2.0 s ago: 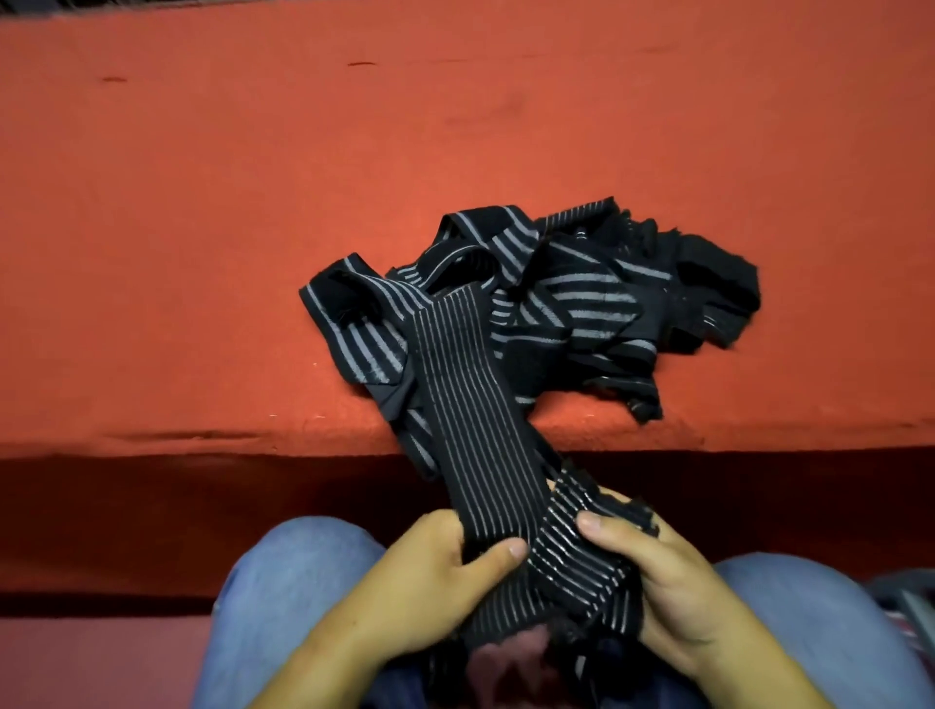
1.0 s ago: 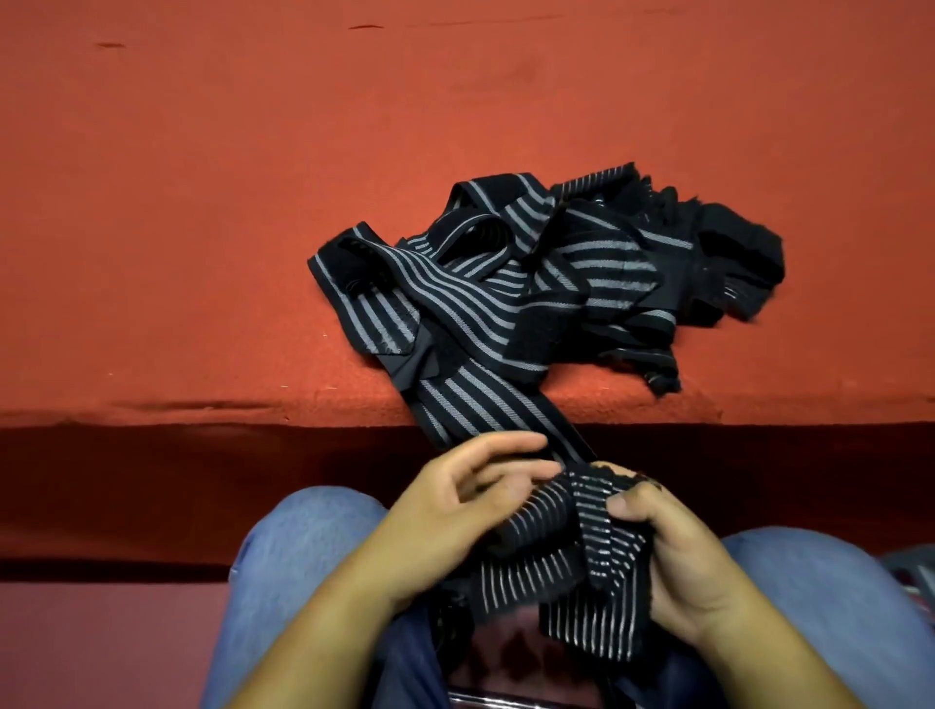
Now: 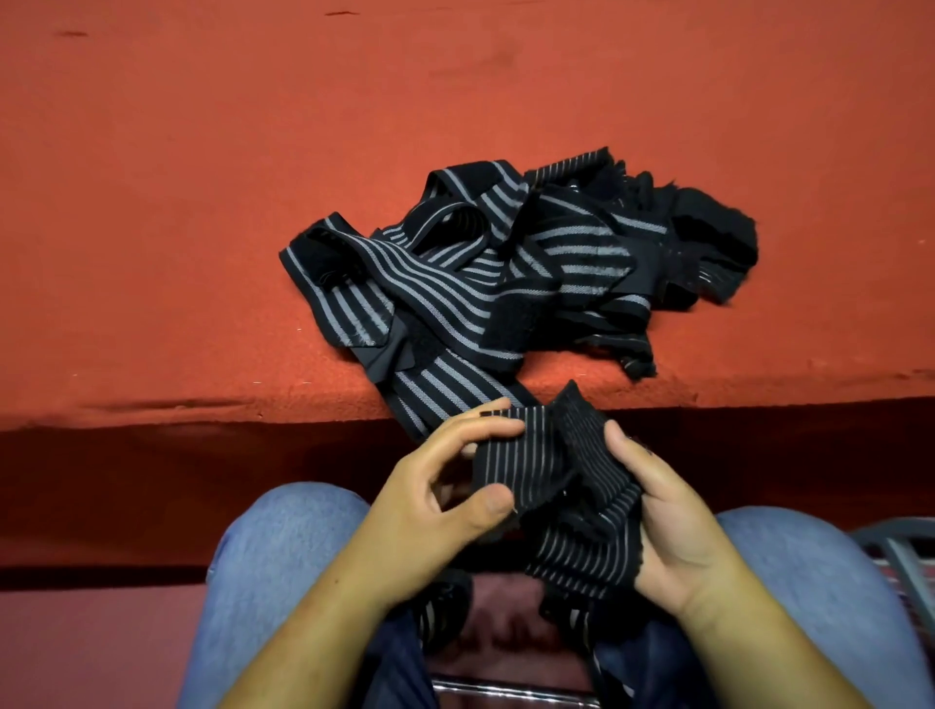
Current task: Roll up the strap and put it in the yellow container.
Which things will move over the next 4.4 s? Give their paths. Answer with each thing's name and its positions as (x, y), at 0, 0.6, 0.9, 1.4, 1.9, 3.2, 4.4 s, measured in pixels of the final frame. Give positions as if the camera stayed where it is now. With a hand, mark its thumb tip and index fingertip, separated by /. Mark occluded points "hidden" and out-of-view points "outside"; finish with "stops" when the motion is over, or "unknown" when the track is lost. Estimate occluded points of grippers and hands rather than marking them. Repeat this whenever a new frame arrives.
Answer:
black strap with thin white stripes: (570, 490) (572, 494) (543, 509) (523, 464) (529, 461) (533, 483) (522, 488)
left hand: (521, 481)/(521, 425) (455, 410)/(473, 417) (405, 389)/(430, 410) (470, 429)/(485, 438) (481, 433)/(493, 428) (489, 441)/(534, 429) (489, 439)/(520, 457)
right hand: (594, 426)/(535, 420) (589, 436)/(560, 444) (618, 417)/(591, 432) (567, 447)/(536, 451) (581, 433)/(546, 433) (556, 440)/(536, 454) (548, 442)/(537, 458)

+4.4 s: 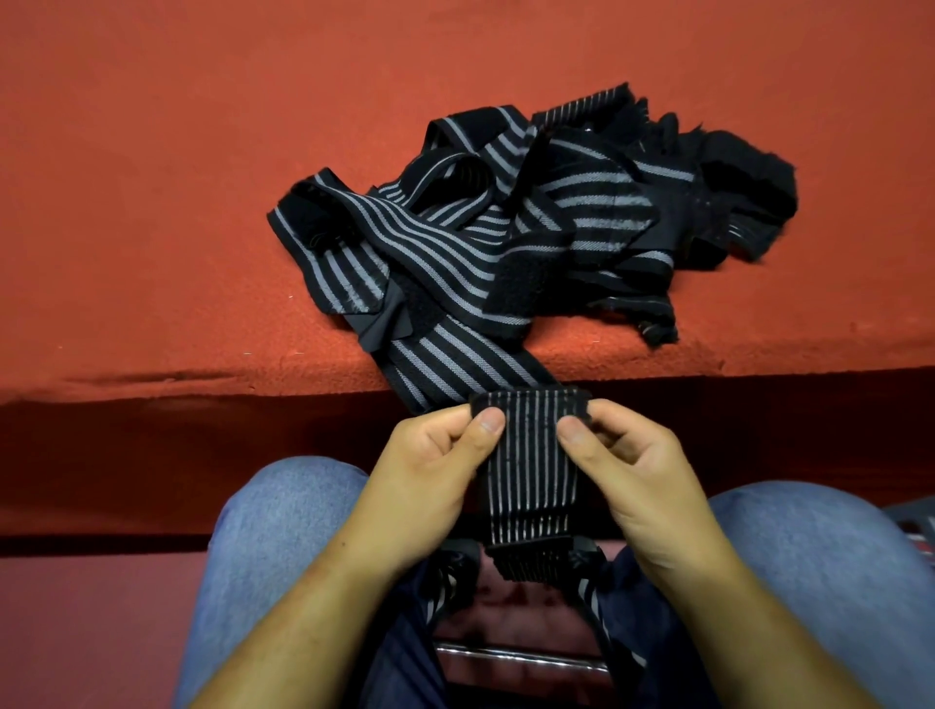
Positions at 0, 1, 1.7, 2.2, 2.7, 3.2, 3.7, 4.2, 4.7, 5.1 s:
left hand: (493, 413)/(526, 431) (500, 410)/(522, 402) (495, 443)/(512, 405) (510, 435)/(511, 412) (503, 430)/(507, 402) (504, 442)/(514, 414) (514, 432)/(520, 397) (504, 430)/(514, 407) (503, 429)/(507, 401) (498, 427)/(504, 394)
right hand: (557, 416)/(546, 432) (565, 424)/(545, 425) (557, 411)/(529, 421) (556, 433)/(528, 423) (555, 410)/(521, 446) (587, 404)/(524, 420) (574, 428)/(540, 413) (565, 418)/(536, 413) (566, 411)/(530, 421) (578, 416)/(519, 443)

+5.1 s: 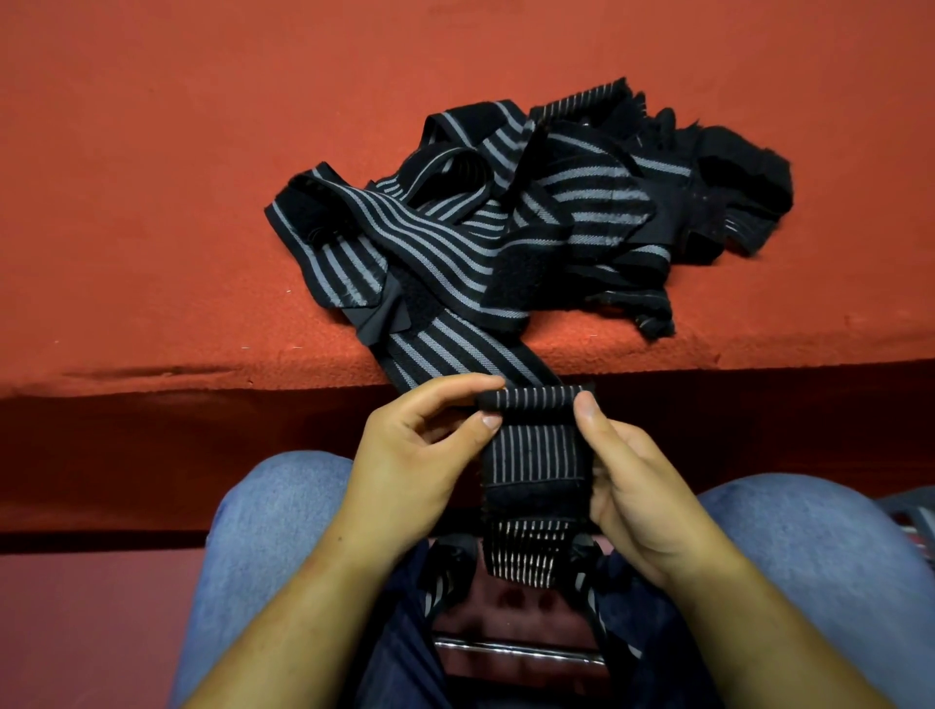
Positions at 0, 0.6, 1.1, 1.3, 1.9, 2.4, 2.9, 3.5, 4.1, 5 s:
left hand: (496, 418)/(503, 385) (489, 410)/(513, 387) (502, 421)/(512, 401) (507, 424)/(513, 401) (504, 419)/(505, 390) (505, 435)/(516, 400) (506, 422)/(512, 382) (507, 425)/(516, 385) (513, 432)/(522, 393) (507, 437)/(526, 388)
right hand: (576, 408)/(517, 435) (570, 414)/(529, 409) (553, 409)/(524, 412) (556, 411)/(528, 412) (564, 406)/(517, 424) (573, 402)/(523, 409) (555, 419)/(535, 409) (553, 417)/(534, 416) (556, 409)/(529, 410) (561, 417)/(541, 407)

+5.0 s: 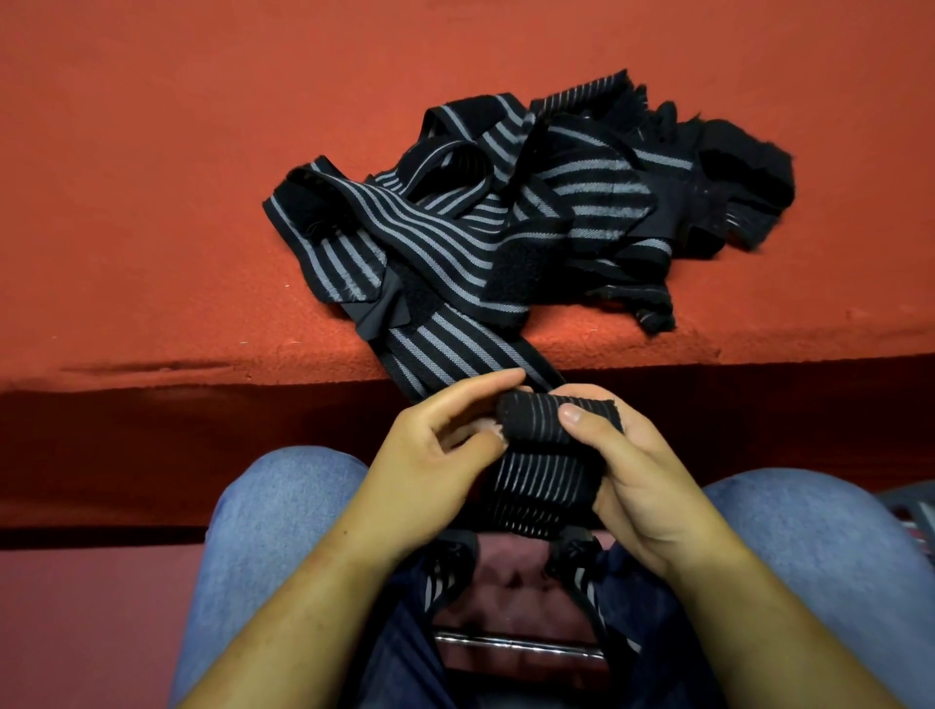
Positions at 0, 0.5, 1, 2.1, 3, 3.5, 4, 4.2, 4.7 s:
black strap with thin white stripes: (549, 449) (545, 453) (548, 446) (545, 445) (536, 448) (529, 447) (534, 442) (537, 442) (532, 454)
left hand: (506, 433)/(526, 383) (507, 420)/(525, 388) (530, 434)/(527, 386) (523, 430)/(527, 400) (526, 431)/(530, 388) (511, 421)/(512, 371) (512, 445)/(522, 398) (526, 458)/(529, 395) (526, 439)/(521, 379)
right hand: (561, 412)/(541, 402) (550, 426)/(541, 405) (549, 421)/(558, 395) (553, 405)/(537, 400) (535, 416)/(526, 407) (552, 399)/(511, 418) (569, 394)/(518, 400) (559, 420)/(521, 406) (536, 413)/(515, 402)

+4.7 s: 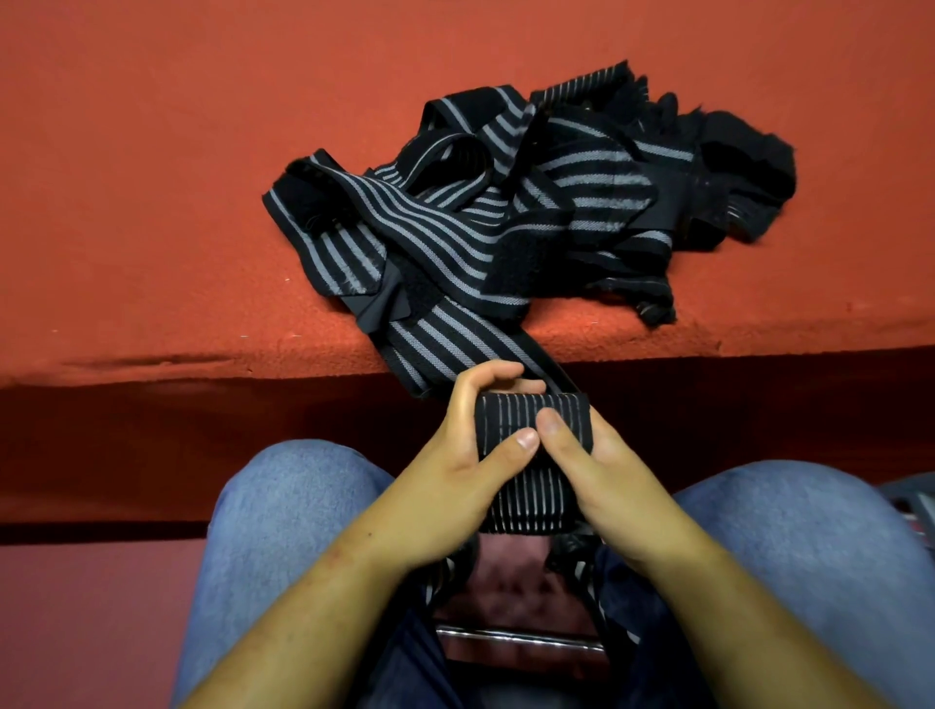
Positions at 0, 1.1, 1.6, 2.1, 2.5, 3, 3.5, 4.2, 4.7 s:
black strap with thin white stripes: (533, 446) (531, 425) (518, 399) (546, 424) (551, 417) (542, 416) (541, 417) (552, 415) (570, 439)
left hand: (528, 431)/(522, 371) (503, 400)/(505, 375) (488, 392)/(480, 353) (508, 434)/(527, 390) (514, 407)/(518, 370) (520, 413)/(523, 364) (522, 414)/(514, 375) (532, 433)/(538, 389) (554, 448)/(554, 381)
right hand: (537, 405)/(516, 394) (557, 397)/(516, 412) (581, 385)/(521, 391) (570, 373)/(523, 392) (574, 402)/(540, 390) (559, 402)/(521, 391) (558, 388)/(522, 388) (553, 408)/(541, 398) (572, 439)/(573, 406)

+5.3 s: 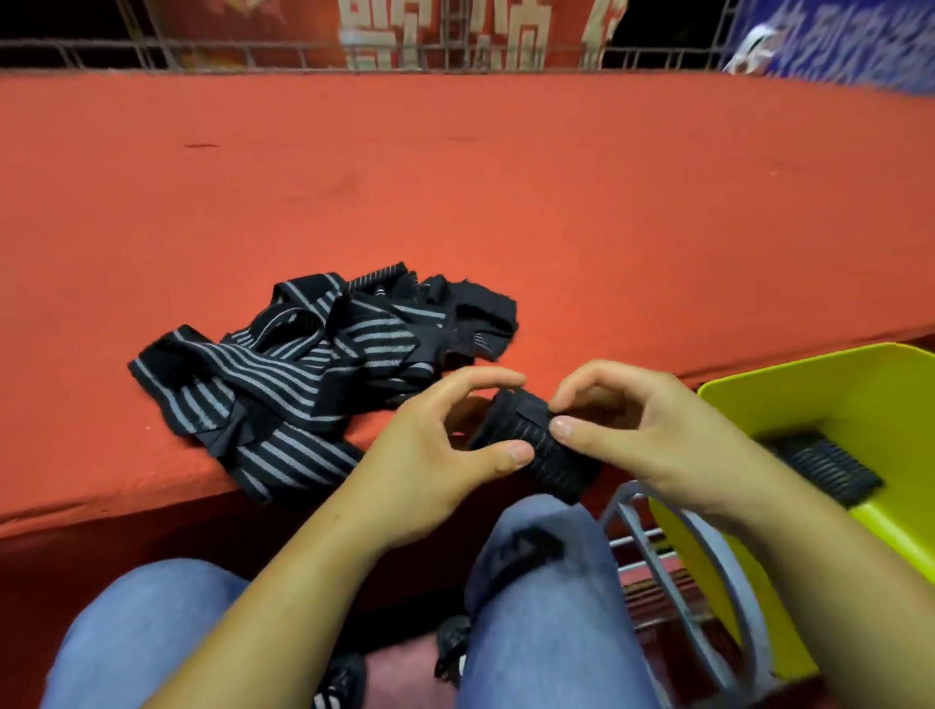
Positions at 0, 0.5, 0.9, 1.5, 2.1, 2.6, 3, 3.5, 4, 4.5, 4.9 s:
black strap with thin white stripes: (535, 441) (802, 422) (807, 457) (759, 489) (761, 488) (804, 475) hidden hidden hidden hidden hidden
black strap with wide grey stripes: (430, 322) (430, 322) (430, 322) (430, 322) (430, 322) (430, 322) (430, 322) (430, 322) (432, 318) (440, 299) (449, 290)
left hand: (528, 451)/(527, 380) (764, 416)/(770, 347) (749, 415)/(757, 384) (741, 410)/(754, 408) (743, 411)/(757, 404) (644, 416)/(655, 396) (432, 419)/(440, 395) (344, 431)/(322, 377) (352, 407)/(324, 370) (348, 406)/(330, 375) (351, 404)/(323, 367)
right hand: (552, 430)/(552, 414) (793, 419)/(782, 421) (786, 443)/(822, 447) (742, 486)/(785, 473) (744, 462)/(785, 461) (738, 334)/(763, 365) (528, 346)/(532, 360) (499, 355)/(503, 327) (466, 351)/(473, 304) (517, 299)/(499, 287) (514, 311)/(501, 303)

